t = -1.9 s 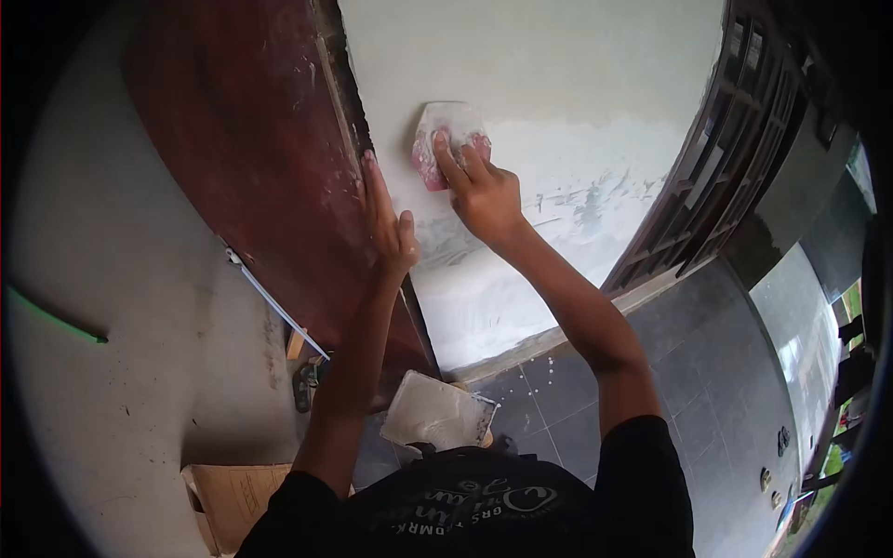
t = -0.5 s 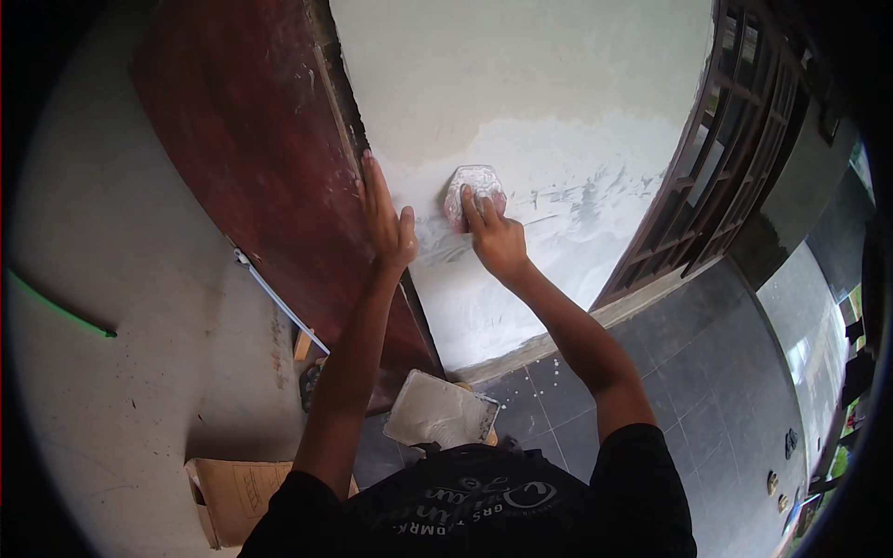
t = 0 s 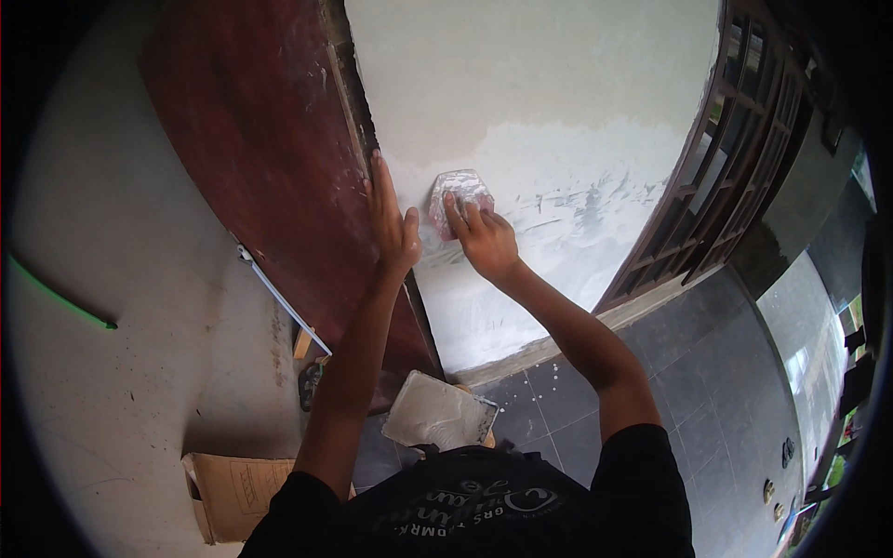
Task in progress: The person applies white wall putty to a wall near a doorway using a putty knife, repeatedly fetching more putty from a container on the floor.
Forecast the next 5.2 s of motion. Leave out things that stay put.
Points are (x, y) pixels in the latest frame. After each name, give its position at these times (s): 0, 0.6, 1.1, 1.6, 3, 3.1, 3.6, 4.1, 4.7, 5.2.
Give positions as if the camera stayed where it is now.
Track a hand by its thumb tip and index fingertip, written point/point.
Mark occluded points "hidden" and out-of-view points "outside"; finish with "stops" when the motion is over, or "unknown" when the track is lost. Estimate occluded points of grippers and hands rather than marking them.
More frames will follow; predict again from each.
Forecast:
red putty knife coated in white putty: (459, 198) (479, 190) (479, 193) (456, 198) (406, 162) (409, 179) (411, 168) (422, 156) (425, 170) (409, 162)
right hand: (466, 221)/(451, 189) (487, 217)/(471, 188) (487, 220)/(471, 192) (468, 226)/(445, 200) (416, 196)/(398, 166) (414, 211)/(399, 180) (417, 202)/(401, 171) (428, 193)/(411, 162) (437, 201)/(415, 173) (420, 199)/(399, 170)

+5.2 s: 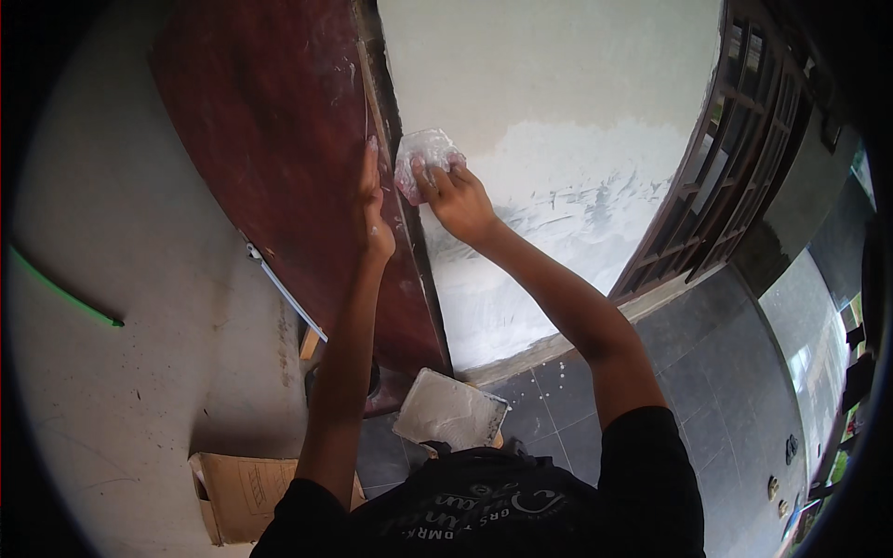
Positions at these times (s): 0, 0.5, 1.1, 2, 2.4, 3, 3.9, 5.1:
red putty knife coated in white putty: (427, 159) (446, 152) (459, 180) (482, 148) (485, 168) (463, 168) (458, 193) (442, 138)
right hand: (437, 195)/(418, 166) (460, 191)/(438, 158) (471, 210)/(452, 180) (492, 193)/(478, 153) (494, 206)/(478, 167) (473, 206)/(456, 171) (468, 224)/(449, 194) (456, 176)/(434, 140)

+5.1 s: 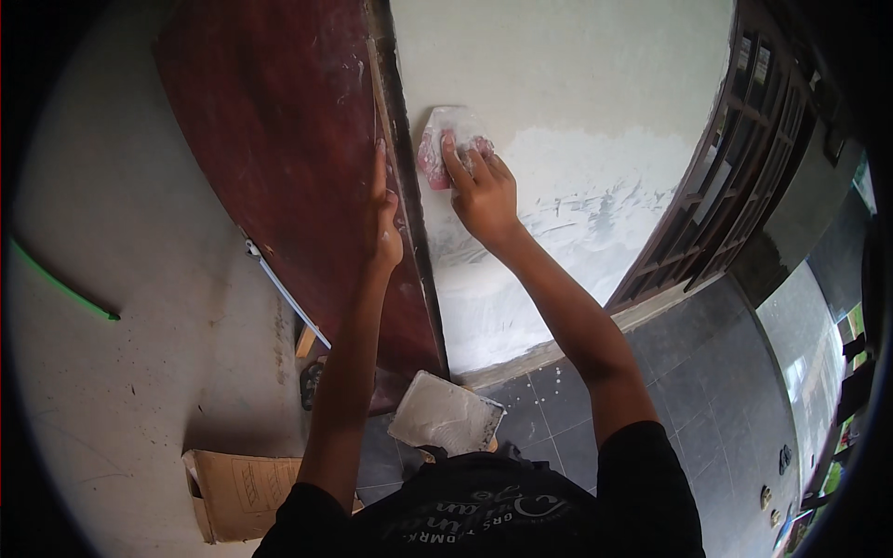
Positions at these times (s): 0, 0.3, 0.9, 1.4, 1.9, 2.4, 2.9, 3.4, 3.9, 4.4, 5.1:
red putty knife coated in white putty: (452, 141) (452, 176) (444, 163) (459, 146) (461, 136) (452, 141) (457, 144) (464, 163) (459, 167) (454, 192) (463, 292)
left hand: (393, 198)/(378, 153) (385, 193)/(370, 147) (390, 191)/(375, 144) (392, 192)/(377, 147) (390, 192)/(377, 147) (391, 192)/(378, 148) (395, 191)/(382, 148) (392, 191)/(379, 147) (395, 192)/(382, 150) (385, 193)/(373, 153) (405, 306)/(387, 262)
right hand: (464, 180)/(444, 143) (461, 204)/(446, 173) (450, 192)/(429, 163) (466, 180)/(449, 146) (470, 177)/(451, 140) (467, 183)/(444, 146) (472, 185)/(446, 149) (476, 196)/(454, 162) (470, 203)/(447, 170) (467, 224)/(443, 192) (474, 308)/(467, 294)

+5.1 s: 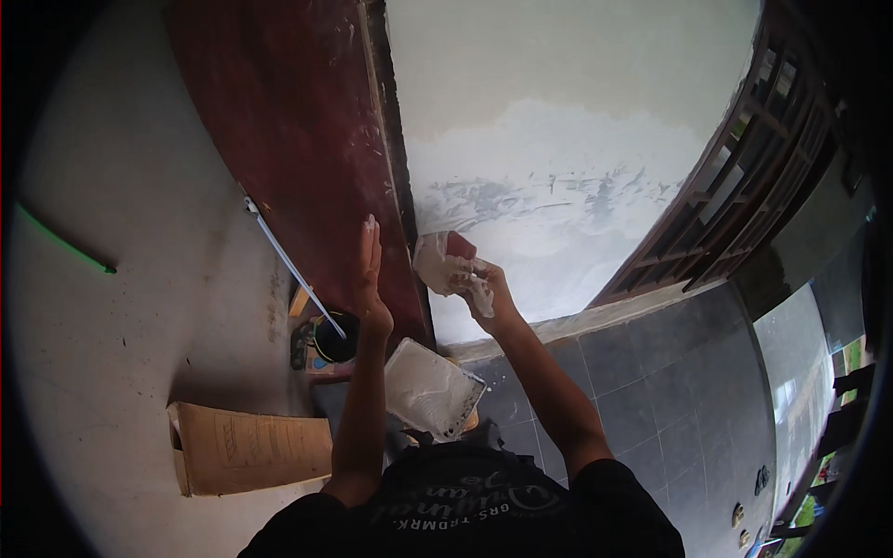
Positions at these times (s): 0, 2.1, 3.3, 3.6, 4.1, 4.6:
red putty knife coated in white putty: (446, 261) (422, 404) (399, 404) (402, 392) (444, 407) (424, 399)
left hand: (382, 269)/(370, 224) (389, 417)/(380, 404) (393, 421)/(381, 407) stops
right hand: (457, 278)/(452, 264) (431, 411)/(431, 400) (411, 409)/(407, 399) (411, 399)/(408, 388) (451, 416)/(451, 402) (431, 412)/(432, 395)

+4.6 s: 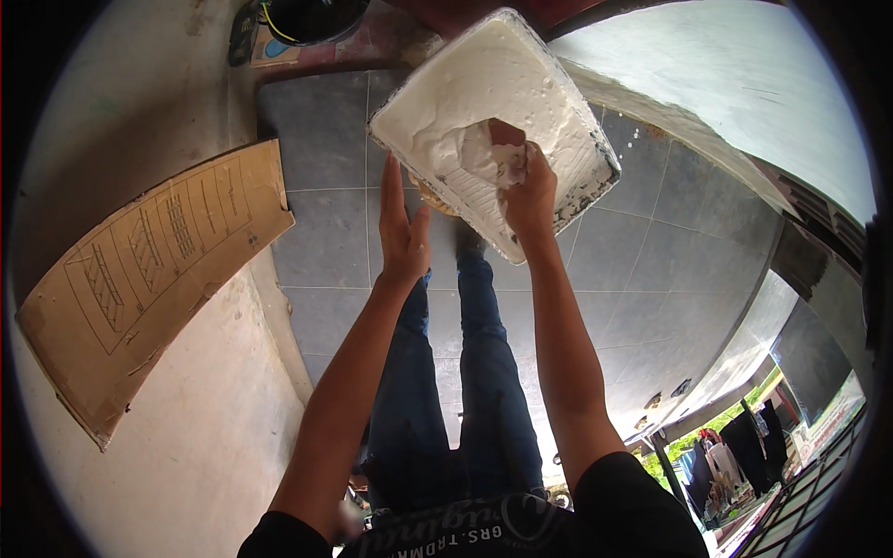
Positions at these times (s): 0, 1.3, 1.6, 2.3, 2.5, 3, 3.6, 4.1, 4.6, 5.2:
red putty knife coated in white putty: (493, 151) (575, 166) (572, 163) (642, 219) (692, 253) (829, 394) hidden hidden hidden hidden
right hand: (499, 182)/(513, 149) (574, 180)/(585, 169) (577, 179)/(583, 167) (656, 256)/(648, 207) (702, 297)/(700, 227) (803, 427)/(835, 371) unknown

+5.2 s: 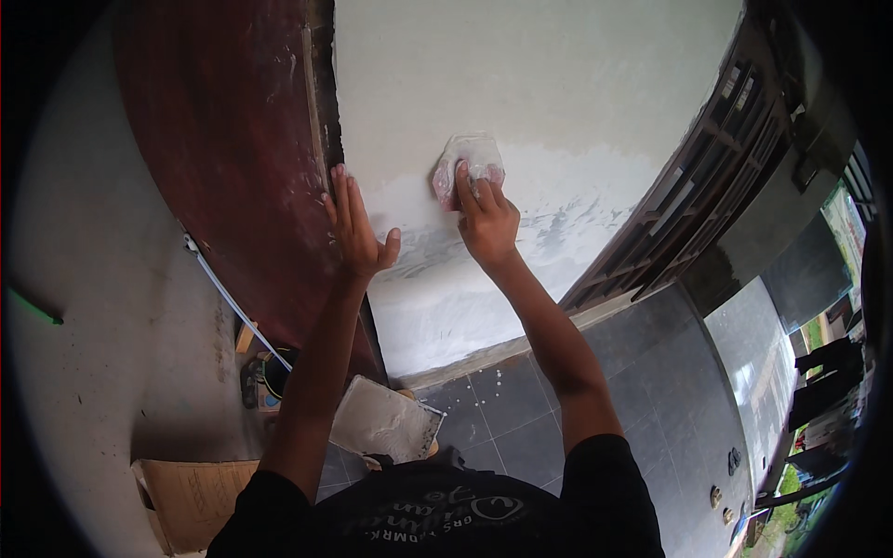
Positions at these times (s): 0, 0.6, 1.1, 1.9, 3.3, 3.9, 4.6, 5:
red putty knife coated in white putty: (467, 166) (458, 162) (475, 157) (455, 219) (466, 206) (461, 221) (484, 184) (468, 223)
right hand: (470, 209)/(460, 168) (459, 204)/(451, 161) (482, 205)/(470, 159) (461, 255)/(449, 216) (468, 242)/(458, 199) (465, 249)/(455, 212) (479, 222)/(480, 178) (471, 253)/(464, 213)

